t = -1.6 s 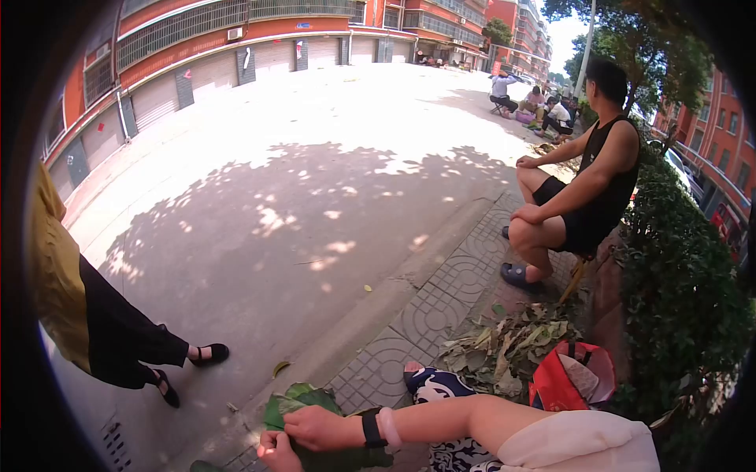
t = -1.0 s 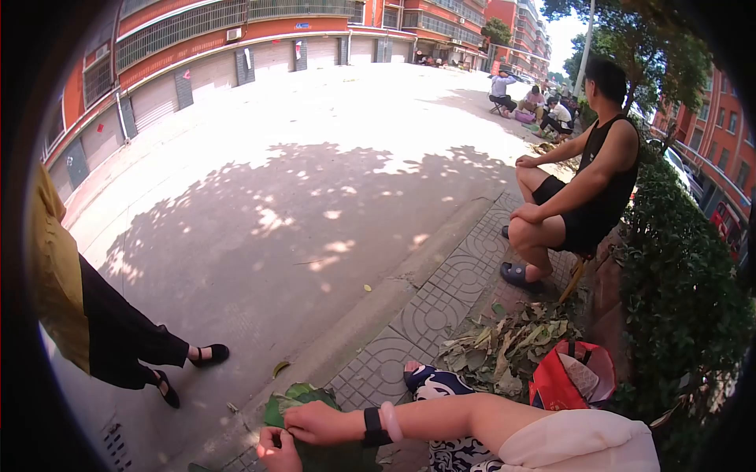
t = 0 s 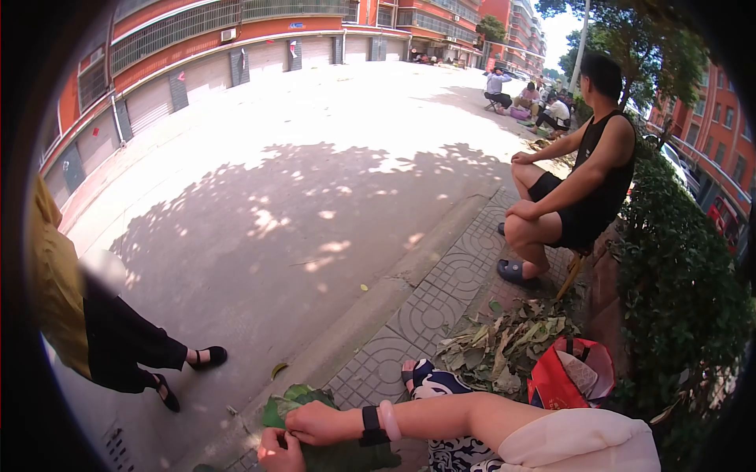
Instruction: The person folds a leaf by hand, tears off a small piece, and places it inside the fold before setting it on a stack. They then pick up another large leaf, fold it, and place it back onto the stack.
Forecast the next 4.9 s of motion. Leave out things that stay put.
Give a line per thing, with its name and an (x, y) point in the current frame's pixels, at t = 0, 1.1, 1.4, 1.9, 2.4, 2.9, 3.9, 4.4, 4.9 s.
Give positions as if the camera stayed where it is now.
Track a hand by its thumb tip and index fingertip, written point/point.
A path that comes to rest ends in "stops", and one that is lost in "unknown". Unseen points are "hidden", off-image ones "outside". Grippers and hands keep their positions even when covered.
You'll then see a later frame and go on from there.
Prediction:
large green lotus leaf: (335, 455) (313, 459) (319, 458) (315, 459) (297, 454) (301, 450) (312, 459) (291, 449) (291, 460)
left hand: (288, 434)/(284, 433) (277, 434)/(275, 436) (281, 439)/(276, 441) (277, 438)/(274, 441) (267, 435)/(271, 436) (265, 429)/(267, 428) (270, 434)/(278, 442) (257, 428)/(265, 432) (265, 433)/(267, 435)
right hand: (296, 436)/(299, 431) (285, 435)/(285, 432) (291, 437)/(292, 434) (285, 442)/(286, 438) (280, 436)/(280, 435) (273, 425)/(273, 420) (281, 437)/(282, 432) (277, 430)/(281, 424) (281, 445)/(286, 438)

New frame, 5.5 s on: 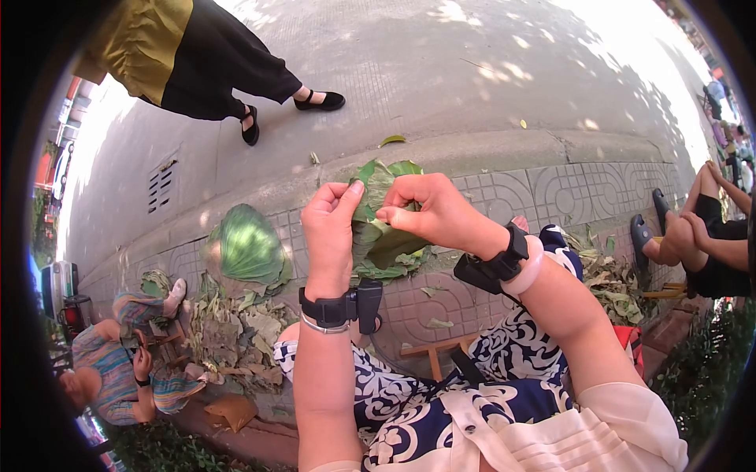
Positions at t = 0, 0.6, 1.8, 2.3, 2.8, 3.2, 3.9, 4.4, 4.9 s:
large green lotus leaf: (383, 240) (364, 215) (370, 226) (377, 237) (377, 231) (375, 232) (384, 231) (388, 225) (382, 225)
left hand: (356, 185)/(357, 190) (360, 188)/(364, 188) (354, 185)/(360, 186) (366, 192)/(370, 192) (356, 187)/(362, 186) (366, 194)/(368, 193) (354, 184)/(359, 185) (368, 196)/(369, 189) (351, 188)/(356, 183)
right hand: (384, 216)/(393, 214) (390, 194)/(399, 195) (385, 195)/(390, 191) (381, 216)/(393, 213) (384, 199)/(389, 196) (379, 209)/(389, 206) (380, 204)/(389, 203) (379, 205)/(388, 199) (386, 204)/(390, 197)

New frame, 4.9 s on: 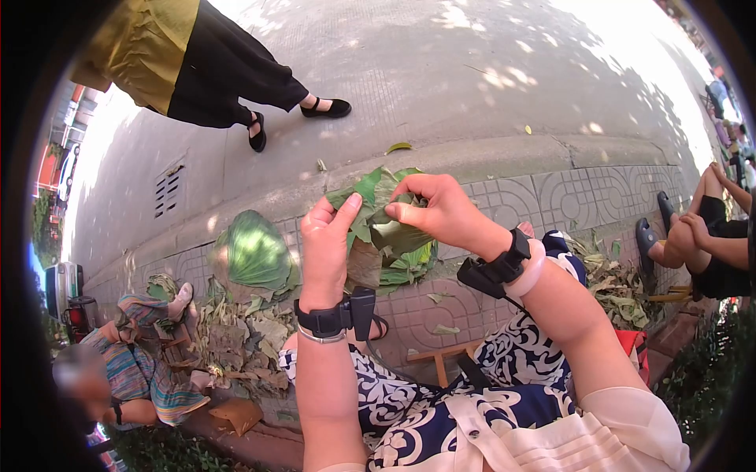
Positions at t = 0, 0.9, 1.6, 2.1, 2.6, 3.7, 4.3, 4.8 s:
large green lotus leaf: (387, 234) (387, 225) (440, 220) (451, 223) (470, 235) (473, 240) (474, 244) (482, 253)
left hand: (357, 197)/(362, 192) (351, 196)/(354, 197) (312, 238)/(307, 223) unknown
right hand: (391, 213)/(395, 205) (394, 202)/(400, 201) (432, 178)/(435, 175) (447, 183)/(450, 181) (473, 194)/(473, 191) (475, 200)/(474, 191) (472, 203)/(474, 195) (486, 212)/(474, 207)

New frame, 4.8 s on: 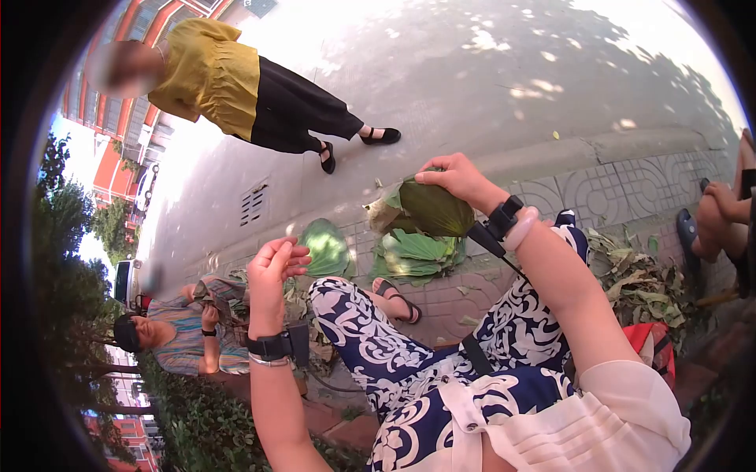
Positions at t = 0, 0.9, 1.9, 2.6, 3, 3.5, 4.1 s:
large green lotus leaf: (428, 209) (418, 226) (423, 219) (400, 225) (382, 220) (389, 228) (419, 226)
left hand: (287, 245)/(295, 240) (373, 211)/(374, 211) (362, 199)/(379, 197) (352, 229)/(350, 225) (351, 211)/(353, 209) (355, 204)/(360, 199) (396, 220)/(391, 205)
right hand: (419, 178)/(420, 179) (409, 197)/(411, 198) (407, 190)/(416, 194) (423, 182)/(424, 180) (416, 204)/(392, 174) (412, 201)/(391, 174) (415, 178)/(402, 187)

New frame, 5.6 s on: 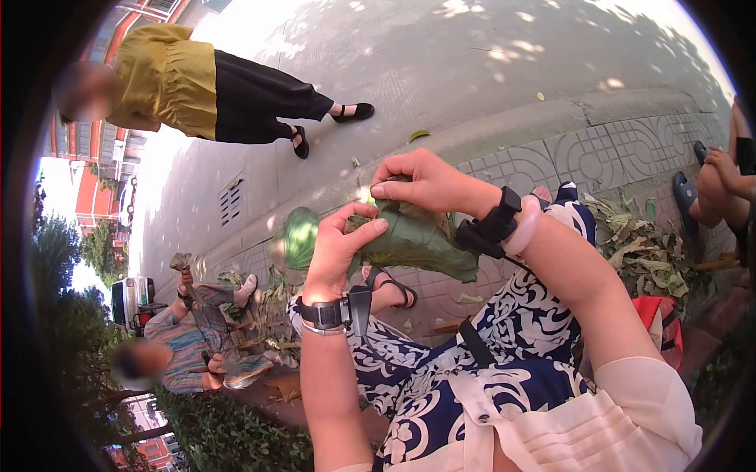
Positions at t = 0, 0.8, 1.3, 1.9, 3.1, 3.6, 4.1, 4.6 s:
large green lotus leaf: (411, 240) (405, 240) (397, 262) (397, 257) (354, 198) (347, 198) (355, 208) (347, 201)
left hand: (379, 223)/(377, 214) (371, 219)/(371, 211) (383, 231)/(378, 226) (373, 237)/(373, 233) (336, 187)/(338, 186) (329, 185)/(332, 185) (344, 200)/(342, 200) (336, 195)/(338, 192)
right hand: (378, 193)/(378, 192) (380, 209)/(382, 200) (373, 224)/(376, 217) (373, 230)/(378, 225) (346, 175)/(357, 176) (348, 186)/(358, 188) (346, 190)/(355, 195) (341, 173)/(341, 177)

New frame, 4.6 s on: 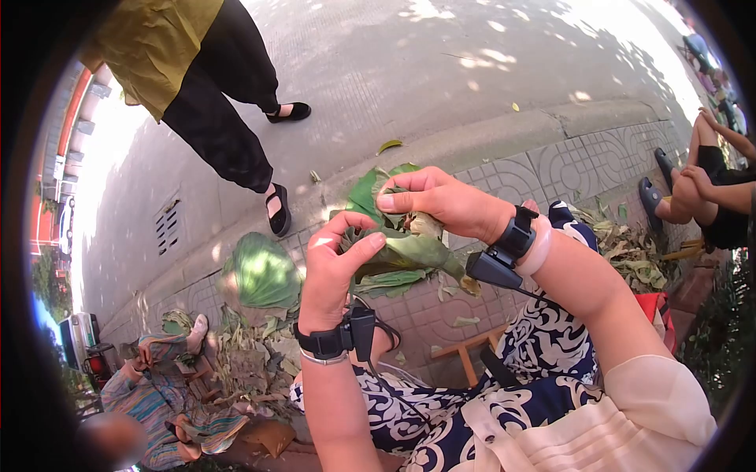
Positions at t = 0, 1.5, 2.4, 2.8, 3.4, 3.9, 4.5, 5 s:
large green lotus leaf: (396, 245) (339, 231) (319, 222) (341, 220) (361, 242) (349, 245) (404, 203) (325, 147)
torn strip of lotus leaf: hidden (434, 159) (568, 126) hidden hidden hidden hidden hidden
left hand: (380, 237)/(375, 232) (293, 219)/(290, 219) (264, 220)/(266, 213) (290, 217)/(288, 212) (294, 239)/(320, 218) (252, 272)/(258, 251) (241, 264)/(240, 249) (244, 260)/(244, 247)
right hand: (384, 202)/(378, 208) (438, 119)/(431, 131) (610, 121)/(606, 124) (653, 225)/(661, 221) (416, 252)/(409, 197) (406, 280)/(401, 288) (440, 219)/(437, 238) (392, 162)/(375, 174)

